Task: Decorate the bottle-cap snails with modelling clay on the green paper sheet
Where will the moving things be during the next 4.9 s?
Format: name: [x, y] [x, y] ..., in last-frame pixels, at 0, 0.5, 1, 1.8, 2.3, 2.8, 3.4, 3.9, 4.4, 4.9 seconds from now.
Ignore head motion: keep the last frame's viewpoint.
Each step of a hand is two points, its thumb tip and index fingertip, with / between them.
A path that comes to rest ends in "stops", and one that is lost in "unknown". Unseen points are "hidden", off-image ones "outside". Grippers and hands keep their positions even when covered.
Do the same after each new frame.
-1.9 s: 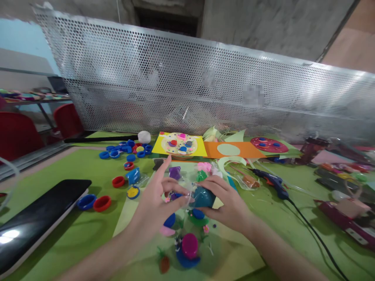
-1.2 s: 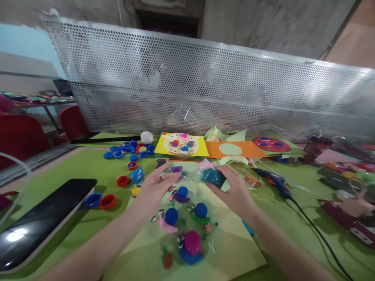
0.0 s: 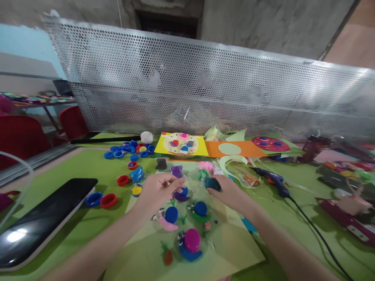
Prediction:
teal clay in clear plastic bag: [212, 183] [205, 183] [203, 187] [200, 194] [202, 186] [201, 189] [200, 189] [212, 181] [212, 182] [204, 186]
left hand: [185, 179]/[181, 193] [184, 183]/[190, 182] [184, 189]/[181, 159] [189, 188]/[171, 155] [186, 180]/[170, 165] [190, 185]/[171, 152] [186, 182]/[171, 162] [185, 180]/[179, 167] [192, 192]/[186, 171] [184, 185]/[183, 167]
right hand: [209, 188]/[210, 179] [203, 190]/[201, 176] [200, 196]/[198, 180] [196, 205]/[194, 186] [199, 194]/[199, 180] [198, 197]/[197, 183] [199, 194]/[197, 181] [208, 184]/[207, 171] [208, 184]/[207, 172] [203, 192]/[198, 177]

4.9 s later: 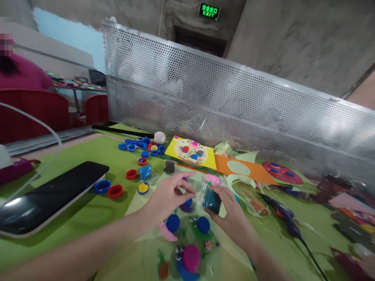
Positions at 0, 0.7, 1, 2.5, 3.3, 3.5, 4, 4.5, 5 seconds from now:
teal clay in clear plastic bag: [212, 201] [208, 207] [205, 211] [210, 224] [209, 224] [210, 218] [214, 207] [208, 212] [205, 217]
left hand: [194, 195]/[195, 176] [195, 195]/[197, 174] [196, 201]/[195, 173] [207, 211]/[183, 162] [205, 206]/[183, 160] [203, 200]/[186, 173] [194, 179]/[189, 175] [200, 199]/[201, 176] [197, 205]/[199, 172]
right hand: [209, 207]/[207, 189] [204, 215]/[203, 194] [202, 220]/[200, 197] [204, 246]/[200, 206] [203, 248]/[198, 210] [205, 237]/[201, 204] [207, 222]/[205, 197] [203, 227]/[202, 200] [200, 235]/[197, 207]

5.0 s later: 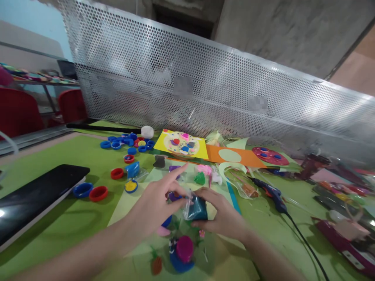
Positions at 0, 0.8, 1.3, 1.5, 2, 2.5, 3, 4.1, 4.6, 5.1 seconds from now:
teal clay in clear plastic bag: [196, 208] [213, 187] stops
left hand: [186, 198]/[187, 165] [187, 180]/[180, 168] [194, 210]/[190, 182] [196, 211]/[191, 182] [196, 208]/[189, 182] [196, 206]/[184, 179] [194, 192]/[179, 170] [199, 199]/[185, 174] [193, 188]/[178, 163] [194, 190]/[187, 170]
right hand: [192, 227]/[187, 200] [210, 186]/[214, 172] [193, 214]/[186, 204] [195, 212]/[188, 207] [195, 209]/[191, 207] [199, 212]/[196, 214] [206, 193]/[200, 192] [199, 203]/[192, 195] [204, 197]/[200, 194] [204, 191]/[201, 198]

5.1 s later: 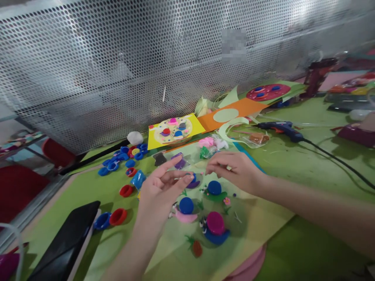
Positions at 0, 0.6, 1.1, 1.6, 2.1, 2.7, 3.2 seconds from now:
left hand: [194, 174]/[181, 157] [190, 173]/[188, 176] [191, 178]/[190, 178] [185, 181]/[190, 180] [175, 183]/[174, 190] [172, 191]/[171, 194] [175, 187]/[175, 192]
right hand: [207, 167]/[208, 175] [207, 169]/[204, 174] [206, 173]/[208, 173] [211, 164]/[198, 161] [210, 171]/[209, 173] [209, 173]/[210, 176] [210, 174]/[210, 176]

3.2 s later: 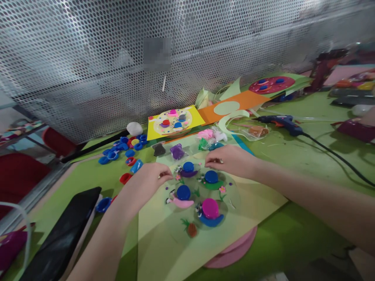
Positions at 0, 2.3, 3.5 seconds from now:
left hand: [172, 175]/[173, 180] [163, 178]/[164, 167] [168, 180]/[167, 171]
right hand: [207, 164]/[207, 166] [208, 166]/[212, 165] [221, 160]/[198, 154]

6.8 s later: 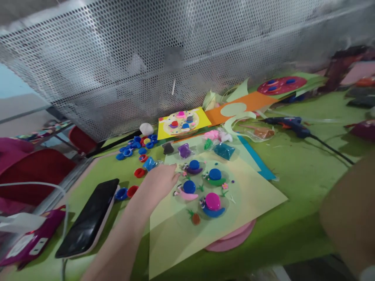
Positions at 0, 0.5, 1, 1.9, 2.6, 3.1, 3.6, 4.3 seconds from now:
teal clay in clear plastic bag: [224, 151] [217, 153] [215, 154] hidden [213, 175] [222, 153] [224, 157] [224, 157]
white clay in clear plastic bag: [226, 137] [226, 137] [226, 137] [226, 137] [226, 137] [226, 137] [226, 137] [225, 118]
left hand: [178, 171]/[177, 171] [180, 176]/[176, 171] [193, 167]/[189, 154] [201, 173]/[199, 183] [199, 173]/[194, 182] [183, 161]/[181, 172] [166, 161]/[168, 167] [172, 171]/[173, 161]

